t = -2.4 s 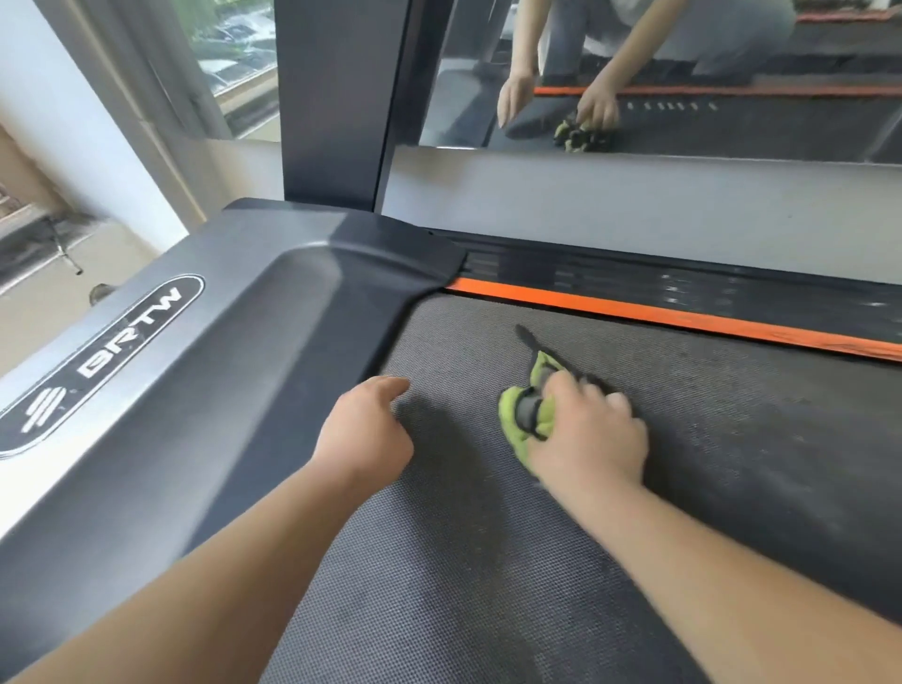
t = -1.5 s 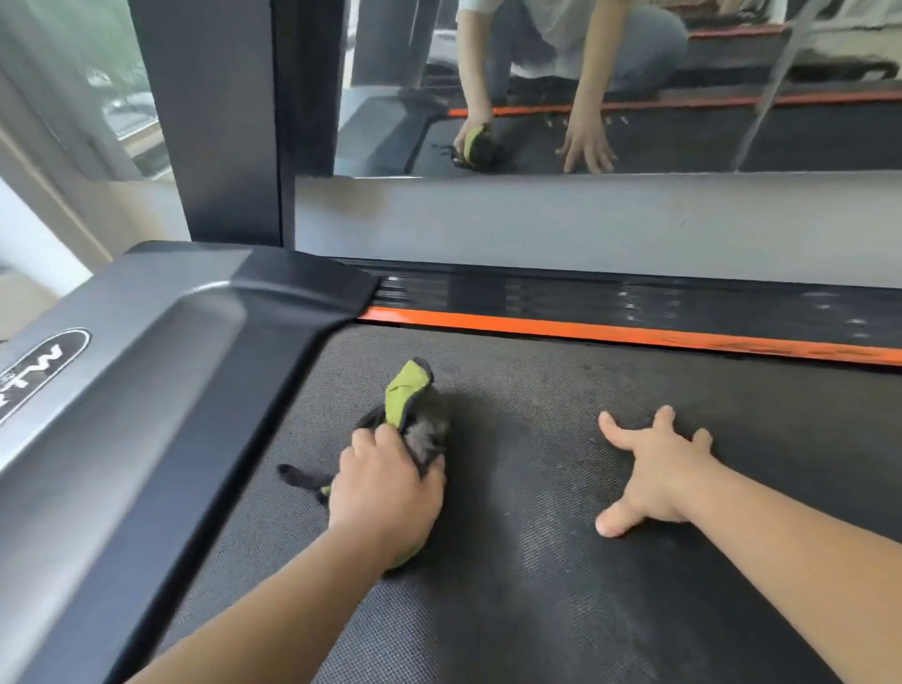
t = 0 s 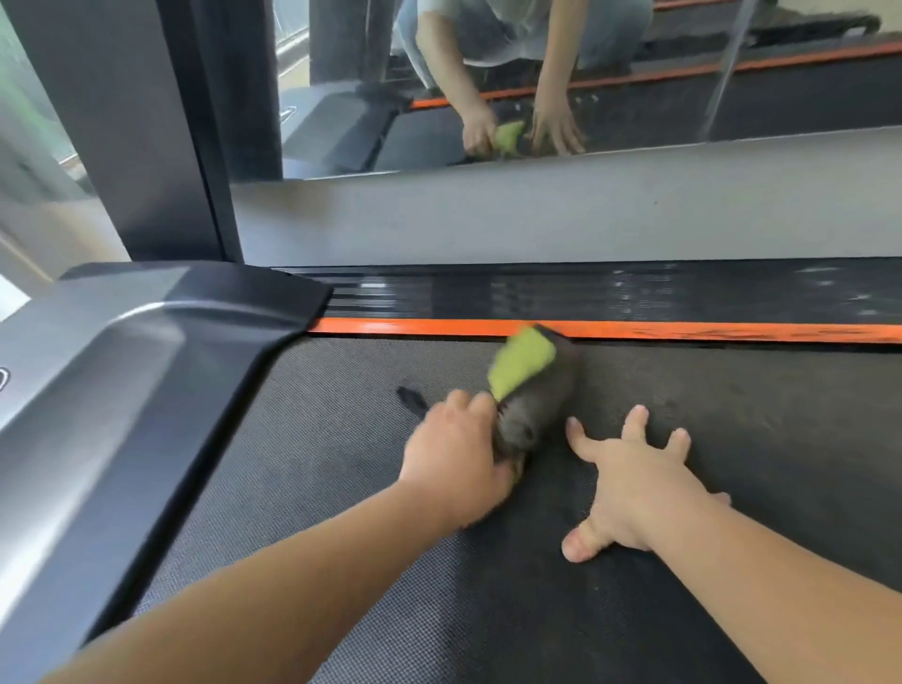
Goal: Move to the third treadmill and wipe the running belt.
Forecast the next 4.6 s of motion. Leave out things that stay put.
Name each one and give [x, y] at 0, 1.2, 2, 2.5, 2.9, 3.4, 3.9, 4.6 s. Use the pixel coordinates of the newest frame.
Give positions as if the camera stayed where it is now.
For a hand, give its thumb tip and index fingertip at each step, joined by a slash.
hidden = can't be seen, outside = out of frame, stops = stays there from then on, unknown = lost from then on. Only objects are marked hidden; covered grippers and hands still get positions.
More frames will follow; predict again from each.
green and gray cleaning cloth: [517, 399] [488, 417] [388, 386] [433, 397] [456, 427] [424, 449] [509, 526] outside
left hand: [516, 456]/[490, 421] [518, 465]/[511, 385] [364, 402]/[363, 361] [413, 404]/[406, 371] [422, 431]/[426, 392] [413, 449]/[397, 415] [542, 615]/[555, 500] outside
right hand: [558, 549]/[563, 420] [555, 551]/[562, 408] [559, 552]/[561, 406] [554, 551]/[561, 409] [555, 550]/[562, 417] [551, 550]/[562, 412] outside/[636, 540] outside/[651, 618]

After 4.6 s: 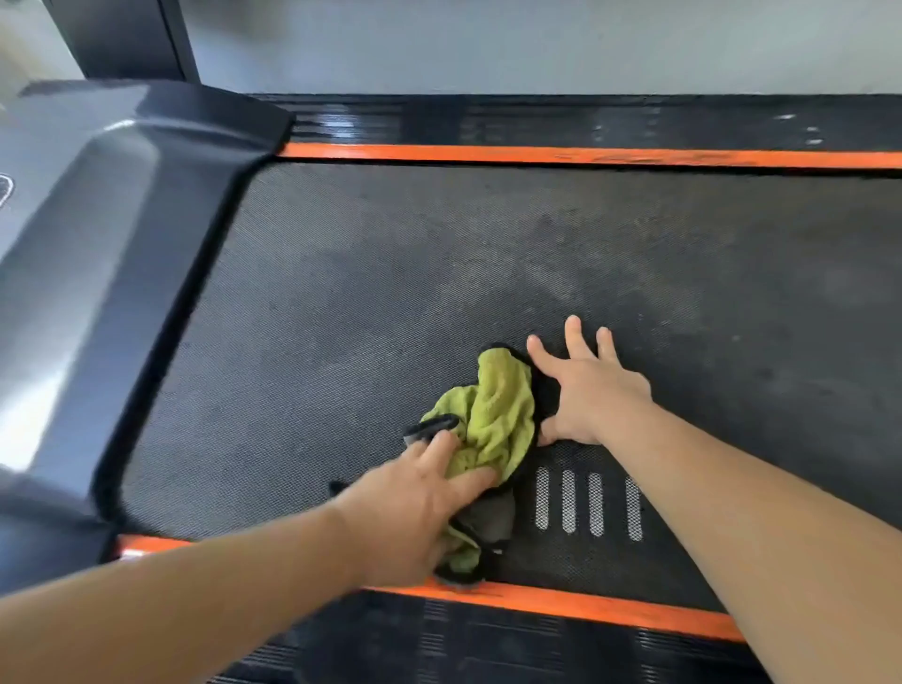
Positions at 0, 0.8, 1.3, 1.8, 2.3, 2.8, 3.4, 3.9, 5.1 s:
green and gray cleaning cloth: [476, 448] [472, 435] [472, 393] [503, 479] [515, 519] [506, 513] [495, 488] [482, 398] [470, 206]
left hand: [451, 538]/[498, 465] [513, 499]/[489, 455] [463, 447]/[483, 381] [485, 515]/[502, 480] [504, 545]/[513, 490] [489, 537]/[492, 490] [496, 491]/[476, 477] [496, 448]/[494, 371] [458, 198]/[458, 183]
right hand: [525, 442]/[527, 332] [524, 438]/[528, 331] [527, 440]/[528, 329] [528, 437]/[530, 329] [525, 438]/[530, 329] [523, 443]/[527, 332] [524, 438]/[527, 330] [553, 342]/[551, 274] [536, 314]/[547, 238]

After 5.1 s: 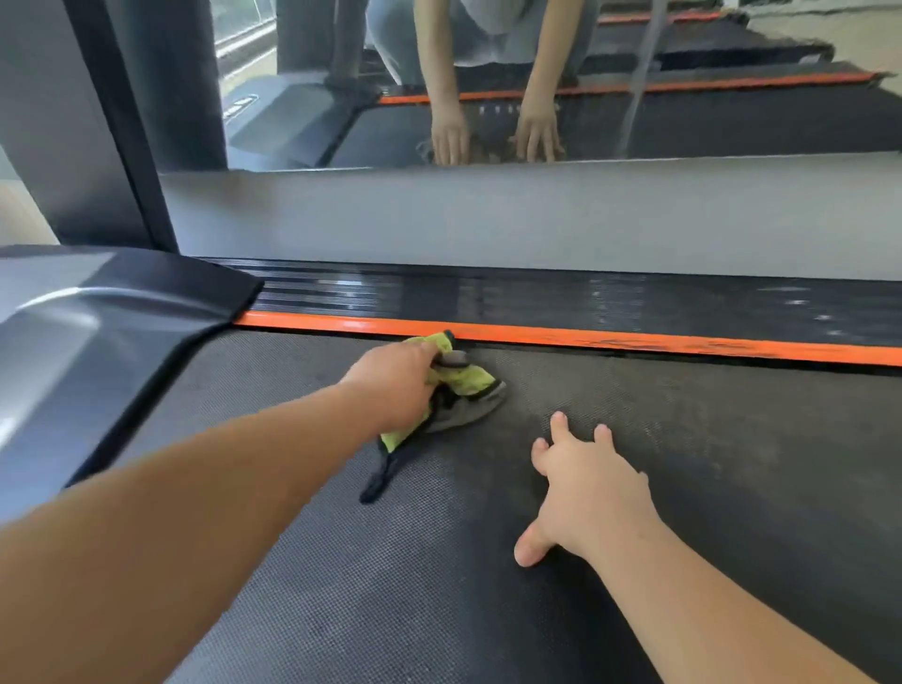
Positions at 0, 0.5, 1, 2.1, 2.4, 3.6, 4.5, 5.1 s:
green and gray cleaning cloth: [440, 391] [489, 385] [524, 458] [429, 445] [426, 428] [450, 443] [494, 416] [429, 385]
left hand: [424, 384]/[427, 364] [499, 392]/[494, 363] [511, 469]/[515, 429] [425, 522]/[467, 412] [457, 419]/[444, 412] [478, 480]/[494, 447] [486, 421]/[529, 404] [469, 419]/[465, 385]
right hand: [519, 559]/[534, 436] [520, 563]/[535, 444] [520, 560]/[538, 467] [519, 559]/[535, 432] [518, 558]/[533, 435] [515, 557]/[534, 429] [514, 561]/[530, 443] [515, 554]/[532, 432]

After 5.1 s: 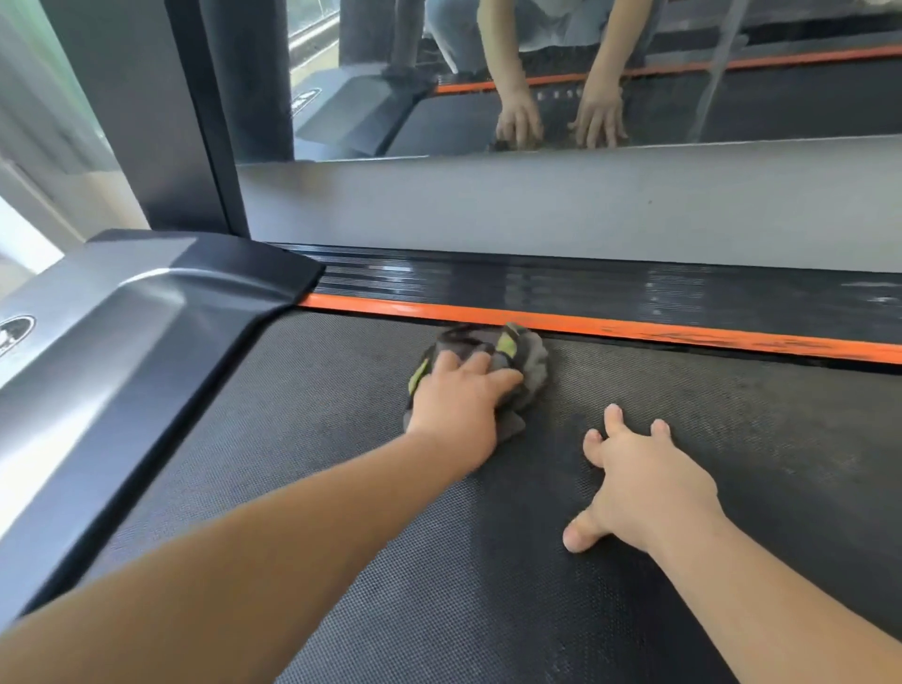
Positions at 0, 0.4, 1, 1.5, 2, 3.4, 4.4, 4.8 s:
green and gray cleaning cloth: [482, 371] [430, 388] [517, 532] [509, 607] [386, 595] [531, 674] outside outside
left hand: [521, 406]/[518, 373] [455, 413]/[469, 377] [489, 592]/[540, 546] [484, 646]/[525, 594] [402, 621]/[347, 546] outside/[515, 638] outside outside
right hand: [564, 542]/[585, 424] [561, 539]/[584, 425] [593, 513]/[587, 419] outside/[723, 647] outside outside outside outside

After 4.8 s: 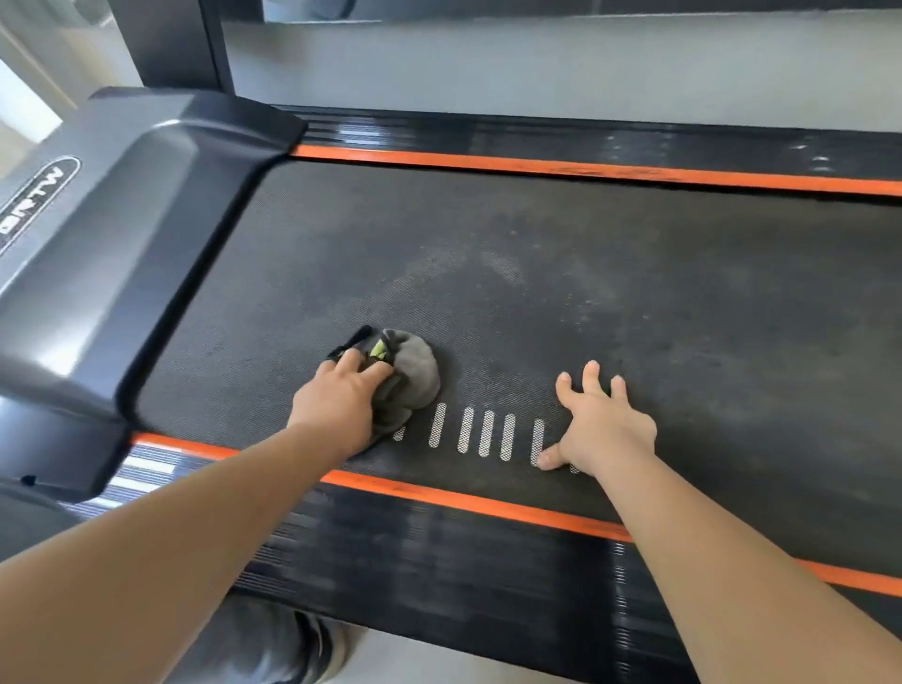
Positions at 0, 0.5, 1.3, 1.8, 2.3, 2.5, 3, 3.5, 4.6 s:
green and gray cleaning cloth: [393, 375] [465, 425] [544, 385] [524, 412] [520, 425] [447, 334] [483, 348] [432, 379] [435, 397]
left hand: [381, 409]/[390, 370] [449, 458]/[461, 417] [537, 413]/[544, 384] [526, 460]/[538, 416] [536, 437]/[513, 427] [452, 336]/[432, 328] [481, 361]/[476, 333] [428, 395]/[422, 363] [427, 416]/[418, 383]
right hand: [534, 460]/[561, 366] [537, 462]/[560, 366] [537, 456]/[556, 378] [563, 445]/[564, 358] [570, 446]/[565, 361] [534, 462]/[560, 365] stops

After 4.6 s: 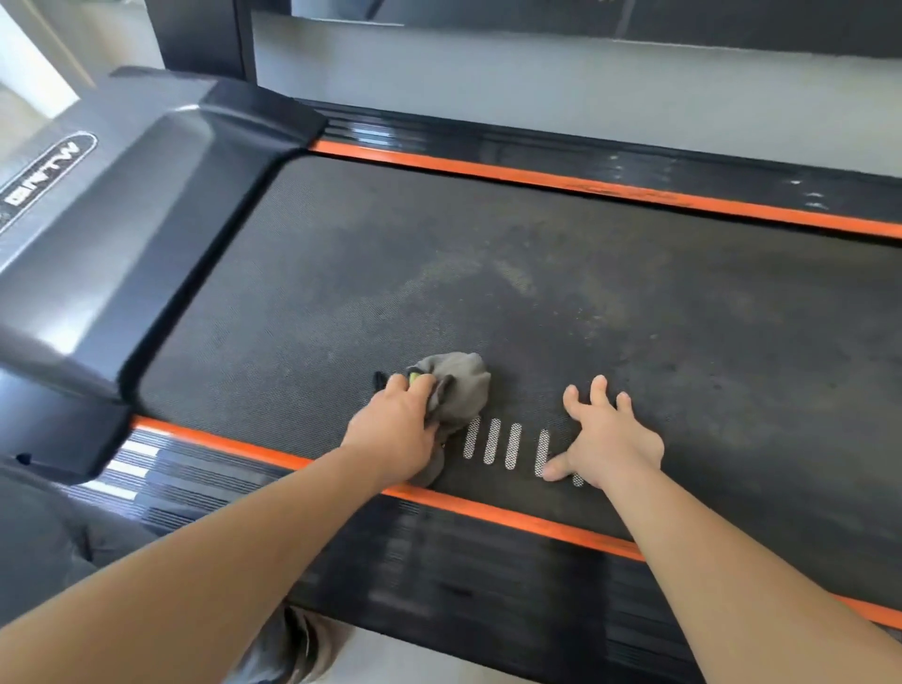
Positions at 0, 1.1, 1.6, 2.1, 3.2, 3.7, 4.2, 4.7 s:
green and gray cleaning cloth: [444, 401] [483, 297] [475, 248] [463, 247] [553, 239] [549, 230] [572, 232] [505, 206]
left hand: [436, 419]/[428, 385] [470, 308]/[471, 286] [478, 253]/[465, 245] [458, 257]/[450, 246] [546, 250]/[546, 232] [545, 236]/[542, 227] [562, 240]/[561, 226] [514, 209]/[494, 207]
right hand: [539, 472]/[568, 378] [563, 324]/[575, 266] [557, 328]/[562, 244] [555, 328]/[564, 242] [559, 324]/[562, 249] [557, 324]/[562, 243] [559, 322]/[564, 245] [558, 320]/[564, 233]

